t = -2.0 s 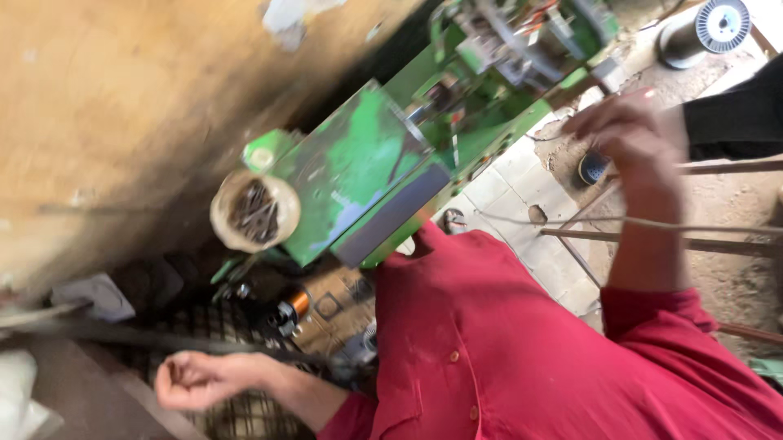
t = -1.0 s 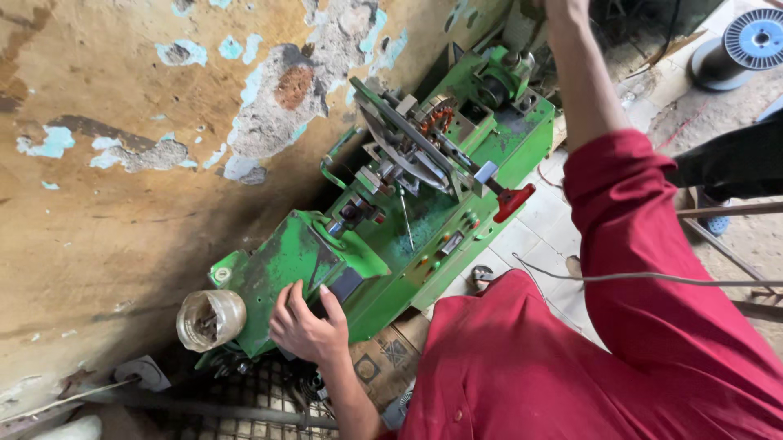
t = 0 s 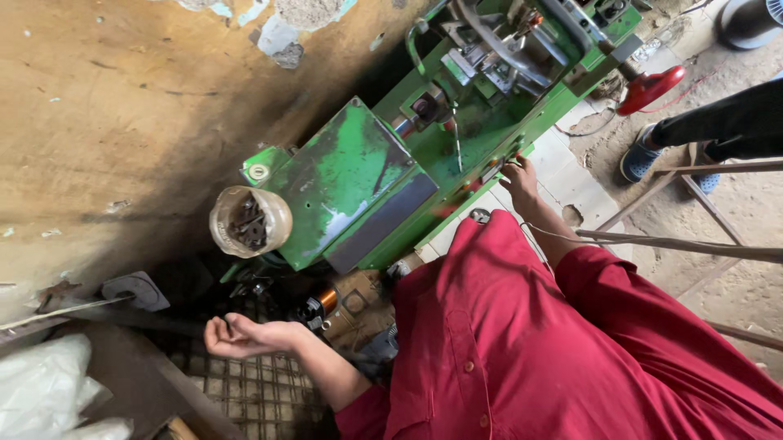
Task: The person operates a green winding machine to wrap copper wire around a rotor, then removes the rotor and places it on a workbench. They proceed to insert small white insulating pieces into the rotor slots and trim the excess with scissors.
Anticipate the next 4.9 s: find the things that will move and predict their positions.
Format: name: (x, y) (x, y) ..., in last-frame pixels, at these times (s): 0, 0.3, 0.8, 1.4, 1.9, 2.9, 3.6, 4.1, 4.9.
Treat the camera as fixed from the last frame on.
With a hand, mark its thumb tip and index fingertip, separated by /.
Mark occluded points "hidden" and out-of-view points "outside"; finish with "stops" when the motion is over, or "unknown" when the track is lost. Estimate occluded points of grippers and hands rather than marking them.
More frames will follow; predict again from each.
left hand: (238, 310)/(226, 313) (241, 273)/(257, 256) (270, 278)/(276, 269) (286, 263)/(289, 266) (291, 266)/(286, 265) (266, 270)/(274, 264) (283, 273)/(277, 265) (263, 286)/(272, 280) (258, 278)/(269, 287)
right hand: (508, 161)/(514, 149) (505, 156)/(510, 142) (502, 156)/(506, 143) (503, 159)/(509, 144) (502, 159)/(509, 145) (503, 158)/(510, 145) (502, 160)/(509, 144) (503, 169)/(516, 144) (509, 188)/(508, 171)

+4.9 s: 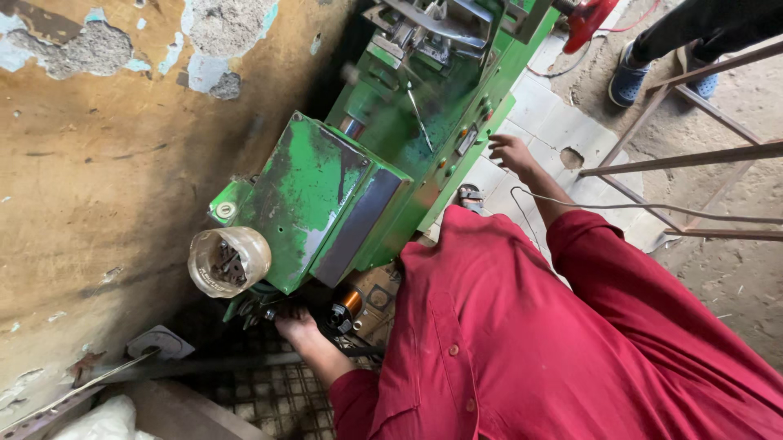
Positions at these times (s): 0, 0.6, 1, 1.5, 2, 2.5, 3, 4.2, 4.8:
left hand: (269, 302)/(281, 309) (269, 304)/(280, 299) (275, 304)/(285, 302) (278, 304)/(281, 296) (279, 304)/(281, 293) (279, 304)/(279, 293) (274, 303)/(280, 291) (264, 303)/(268, 290) (288, 325)/(279, 328)
right hand: (491, 153)/(486, 136) (474, 224)/(474, 211) (455, 248)/(453, 225) (460, 230)/(459, 217) (460, 236)/(456, 224) (463, 236)/(462, 225) (461, 229)/(462, 224) (491, 148)/(478, 134) outside

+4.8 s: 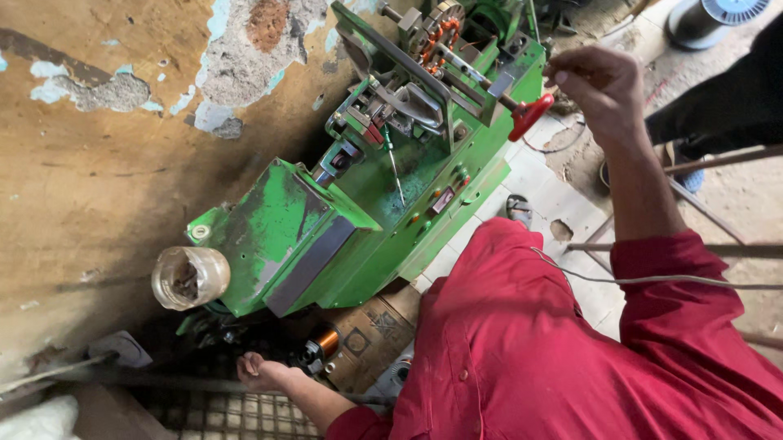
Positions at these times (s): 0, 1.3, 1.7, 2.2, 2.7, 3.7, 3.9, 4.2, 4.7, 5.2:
round slotted rotor with copper windings: (437, 34) (435, 51) (437, 42) (464, 0) (448, 27) (450, 29) (447, 32) (435, 51) stops
thin copper wire strand: hidden hidden hidden hidden hidden hidden hidden (462, 54) (461, 56) (475, 36)
left hand: (249, 353)/(239, 354) (540, 179)/(519, 174) (541, 137)/(524, 125) (483, 8)/outside (450, 17)/outside (454, 45)/outside (460, 53)/outside (472, 56)/(450, 34) (466, 57)/(456, 51) (466, 57)/(454, 51)
right hand: (557, 76)/(551, 64) (478, 53)/(461, 16) (469, 51)/(469, 38) (545, 110)/(538, 103) (594, 122)/(586, 123) (456, 40)/(456, 24) (459, 47)/(458, 31) (470, 73)/(467, 66) (476, 59)/(473, 59) outside/(477, 1)

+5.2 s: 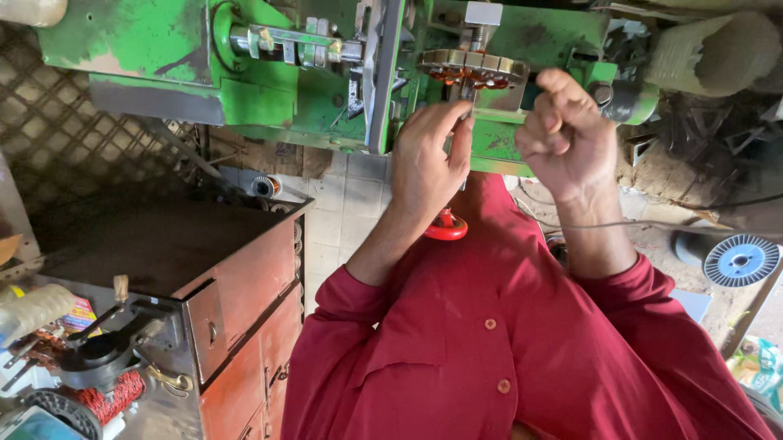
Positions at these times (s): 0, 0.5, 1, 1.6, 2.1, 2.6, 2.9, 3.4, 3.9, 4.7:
thin copper wire strand: (499, 112) (496, 115) (525, 132) (517, 155) (523, 149) (508, 179) (535, 156) (509, 191) (520, 165) (549, 153)
left hand: (467, 120)/(466, 102) (467, 123)/(461, 94) (517, 177)/(528, 158) (499, 179)/(518, 151) (515, 188)/(522, 177) (486, 202)/(497, 188) (488, 203)/(502, 193) (499, 192)/(496, 172) (507, 217)/(518, 206) (507, 207)/(531, 189)
right hand: (558, 92)/(547, 85) (579, 117)/(575, 125) (564, 114)/(537, 121) (534, 139)/(526, 138) (540, 83)/(521, 92) (543, 148)/(534, 155) (598, 72)/(597, 45) (549, 195)/(532, 196) (545, 98)/(519, 94) (612, 42)/(621, 22)

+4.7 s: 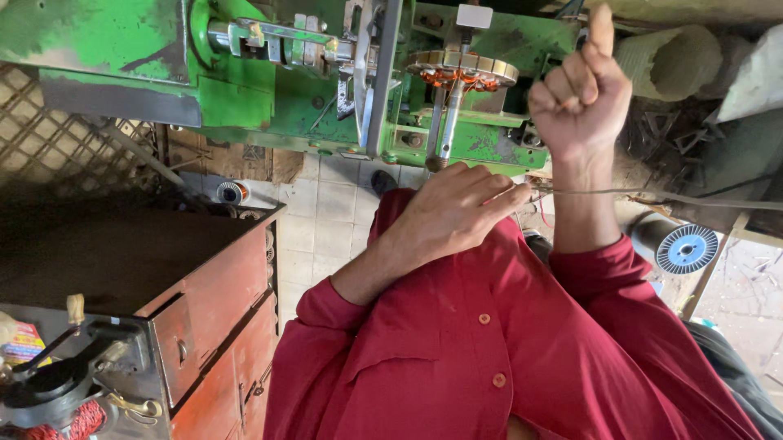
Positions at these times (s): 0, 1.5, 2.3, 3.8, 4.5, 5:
thin copper wire strand: (538, 153) (516, 158) (518, 173) (484, 267) (453, 249) (503, 144)
left hand: (500, 206)/(525, 188) (494, 204)/(501, 194) (508, 190)/(512, 172) (419, 319)/(446, 333) (379, 311)/(387, 332) (407, 240)/(414, 234)
right hand: (592, 48)/(601, 29) (550, 88)/(545, 88) (522, 164)/(501, 158) (567, 146)/(540, 99) (582, 82)/(564, 56) (569, 64)/(572, 31)

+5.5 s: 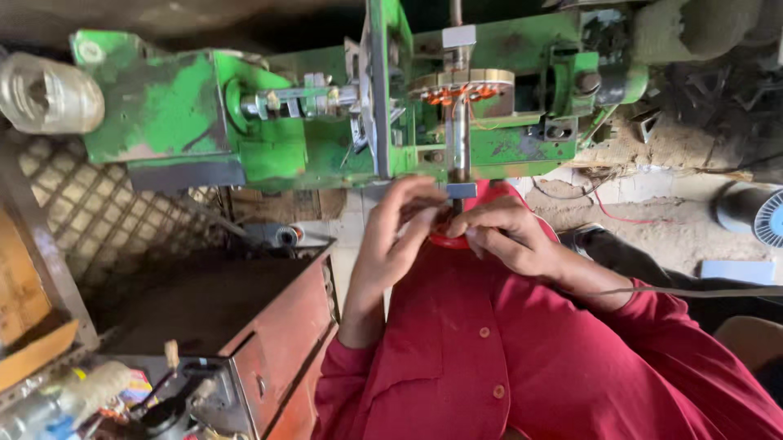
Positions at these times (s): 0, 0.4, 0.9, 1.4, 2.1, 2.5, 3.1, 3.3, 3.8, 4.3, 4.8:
thin copper wire strand: (445, 220) (515, 176) (518, 155) (524, 203) (514, 144) (439, 254) (512, 163) (502, 150) (500, 189) (522, 139) (520, 131)
left hand: (435, 213)/(432, 185) (508, 201)/(514, 174) (503, 200)/(508, 178) (488, 231)/(488, 223) (485, 222)/(498, 204) (430, 190)/(453, 168) (496, 198)/(503, 181) (490, 189)/(495, 175) (494, 171)/(496, 149) (507, 169)/(511, 145) (503, 158)/(508, 137)
right hand: (471, 225)/(451, 228) (524, 133)/(492, 127) (525, 71)/(509, 63) (575, 119)/(570, 110) (548, 41)/(551, 52) (472, 216)/(440, 215) (522, 81)/(499, 80) (497, 70)/(473, 63) (521, 192)/(503, 189) (530, 79)/(506, 79) (528, 48)/(503, 34)

